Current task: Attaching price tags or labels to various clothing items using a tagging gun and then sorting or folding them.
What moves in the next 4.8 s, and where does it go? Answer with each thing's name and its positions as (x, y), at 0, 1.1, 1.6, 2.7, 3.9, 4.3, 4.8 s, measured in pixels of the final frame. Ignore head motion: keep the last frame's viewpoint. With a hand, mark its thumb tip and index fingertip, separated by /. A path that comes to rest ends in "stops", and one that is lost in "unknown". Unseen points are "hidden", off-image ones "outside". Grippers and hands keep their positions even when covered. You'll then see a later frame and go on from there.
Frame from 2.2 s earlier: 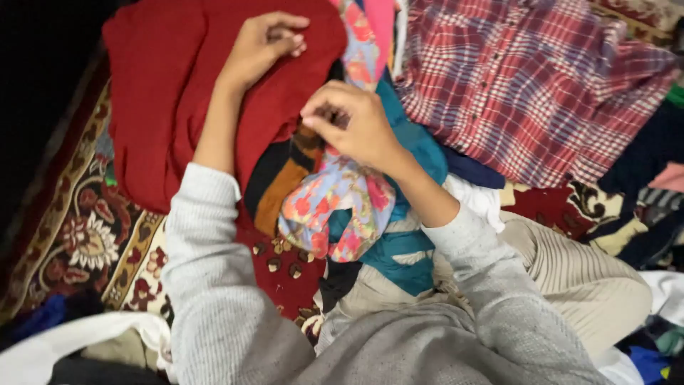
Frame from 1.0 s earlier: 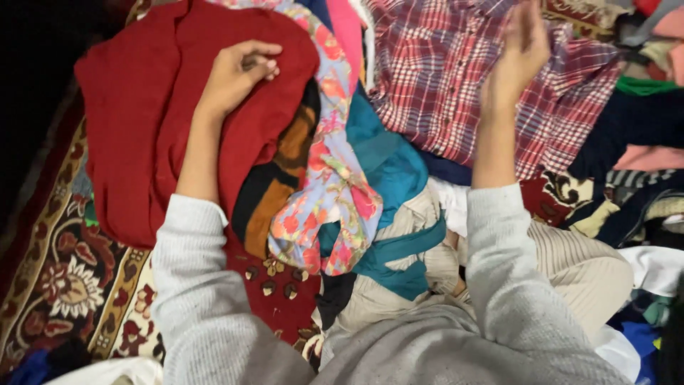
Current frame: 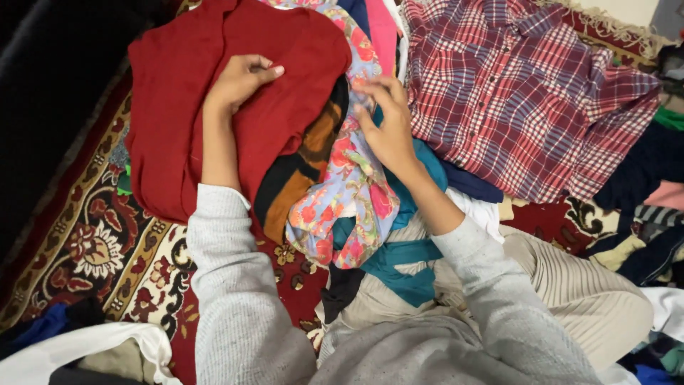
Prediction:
dark red garment: (214, 91) (214, 91) (214, 91) (214, 91) (314, 148) (346, 169) (404, 232)
left hand: (277, 71)/(275, 72) (281, 70)/(281, 48) (279, 67)/(284, 47) (268, 71)/(269, 63) (267, 205)/(225, 174) (328, 246)/(322, 226) (463, 371)/(487, 331)
right hand: (358, 110)/(356, 89) (268, 88)/(279, 74) (268, 78)/(277, 56) (322, 67)/(348, 41) (499, 113)/(481, 111) (523, 153)/(517, 151) (578, 194)/(569, 183)

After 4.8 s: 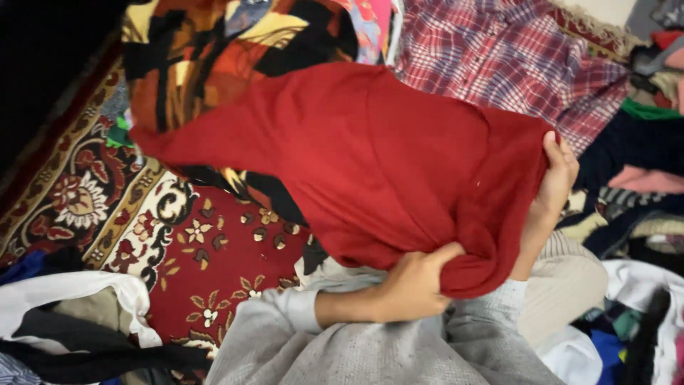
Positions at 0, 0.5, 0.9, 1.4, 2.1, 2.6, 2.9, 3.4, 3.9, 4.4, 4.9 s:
dark red garment: (390, 166) (432, 225) (427, 233) (452, 250) (429, 253) (431, 248) (429, 250) (426, 248) (427, 246) (430, 248) (424, 249)
thin plastic tag fastener: hidden hidden hidden hidden hidden hidden hidden hidden (488, 204) (472, 203) hidden
left hand: (441, 292)/(465, 255) (467, 379)/(453, 342) (401, 167)/(389, 147) (455, 183)/(449, 177) (424, 192)/(420, 181) (424, 193)/(420, 183) (423, 193)/(420, 182) (423, 194)/(420, 183) (425, 194)/(422, 182) stops
right hand: (552, 137)/(544, 128) (566, 221)/(566, 214) (544, 240)/(545, 241) (554, 285)/(569, 300) (514, 215)/(519, 212) (514, 219)/(522, 214) (487, 226)/(503, 227) (472, 214)/(480, 217) (493, 198)/(494, 200) (483, 188)/(482, 181) unknown

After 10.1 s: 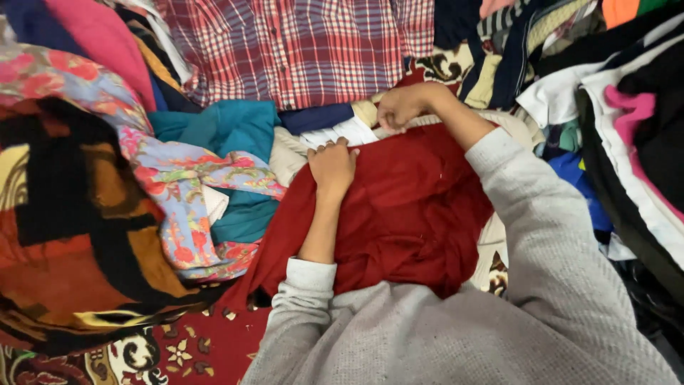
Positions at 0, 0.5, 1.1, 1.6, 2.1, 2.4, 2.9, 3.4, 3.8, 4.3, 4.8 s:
dark red garment: (385, 212) (382, 209) (378, 215) (382, 216) (391, 228) stops
blue tagging gun: (562, 227) (562, 227) (562, 227) (562, 227) (562, 227) (562, 227) (602, 268) (596, 266) (595, 266) (607, 275) (607, 275)
black and white striped tag: hidden hidden hidden hidden hidden hidden hidden hidden (558, 271) (497, 187) (435, 202)
left hand: (355, 151)/(344, 144) (349, 149)/(338, 142) (325, 147)/(335, 132) (356, 156)/(358, 145) (432, 197)/(431, 194) (439, 197)/(437, 195) (438, 199)/(438, 197) (438, 200)/(437, 198) (436, 200)/(434, 199) (444, 201)/(446, 199) (436, 203)/(437, 184)
right hand: (397, 119)/(388, 125) outside (473, 147)/(486, 129) (488, 174)/(499, 158) (482, 196)/(498, 178) (504, 217)/(519, 196) (554, 272)/(555, 264) (551, 269)/(548, 265) (562, 269)/(572, 271) (501, 214)/(514, 203) (494, 206)/(492, 202)

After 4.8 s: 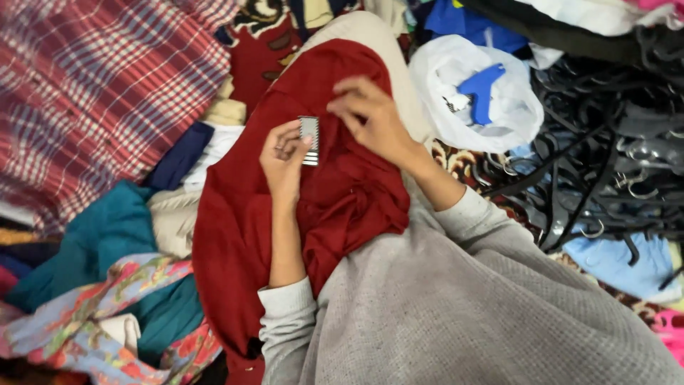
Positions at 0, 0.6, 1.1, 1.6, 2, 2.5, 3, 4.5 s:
dark red garment: (301, 192) (301, 192) (301, 192) (301, 192) (301, 192) (301, 192) (308, 195) (283, 211)
blue tagging gun: (481, 88) (494, 76) (494, 42) (340, 130) (321, 131) (328, 134) (340, 136) (276, 117)
black and white striped tag: (309, 140) (312, 134) (306, 134) (286, 133) (285, 134) (309, 147) (320, 138) (263, 122)
left hand: (309, 140)/(297, 123) (311, 133)/(301, 118) (305, 134)/(293, 119) (284, 129)/(270, 119) (285, 130)/(273, 124) (307, 137)/(298, 129) (268, 89)/(280, 92) (239, 105)/(223, 96)
right hand: (344, 108)/(336, 107) (488, 103)/(517, 71) (480, 71)/(514, 43) (327, 143)/(329, 123) (307, 137)/(315, 133) (307, 142)/(318, 128) (331, 137)/(314, 123) (275, 122)/(254, 96)

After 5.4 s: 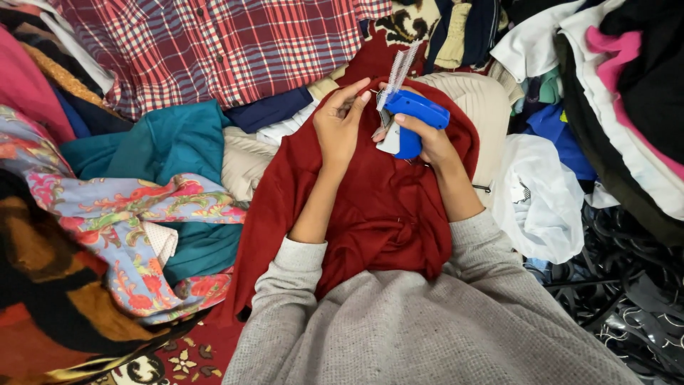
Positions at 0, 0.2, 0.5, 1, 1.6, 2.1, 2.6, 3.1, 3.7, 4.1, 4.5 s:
black and white striped tag: (384, 112) (384, 112) (383, 111) (381, 110) (385, 111) (388, 118) (383, 131) (382, 133) (387, 123) (379, 123) (377, 116)
left hand: (371, 93)/(368, 78) (371, 94)/(369, 79) (372, 95)/(370, 80) (366, 92)/(367, 80) (376, 96)/(372, 85) (382, 104)/(381, 96) (387, 109)/(386, 101) (385, 114)/(382, 106) (384, 107)/(384, 96) (379, 108)/(379, 100) (379, 102)/(377, 84)
right hand: (384, 110)/(386, 104) (385, 110)/(387, 105) (386, 108)/(386, 105) (390, 108)/(383, 107) (404, 110)/(389, 111) (400, 112)/(390, 119) (409, 116)/(393, 115) (409, 124)/(388, 114) (402, 115)/(390, 126) (406, 110)/(393, 133) (403, 108)/(386, 125)

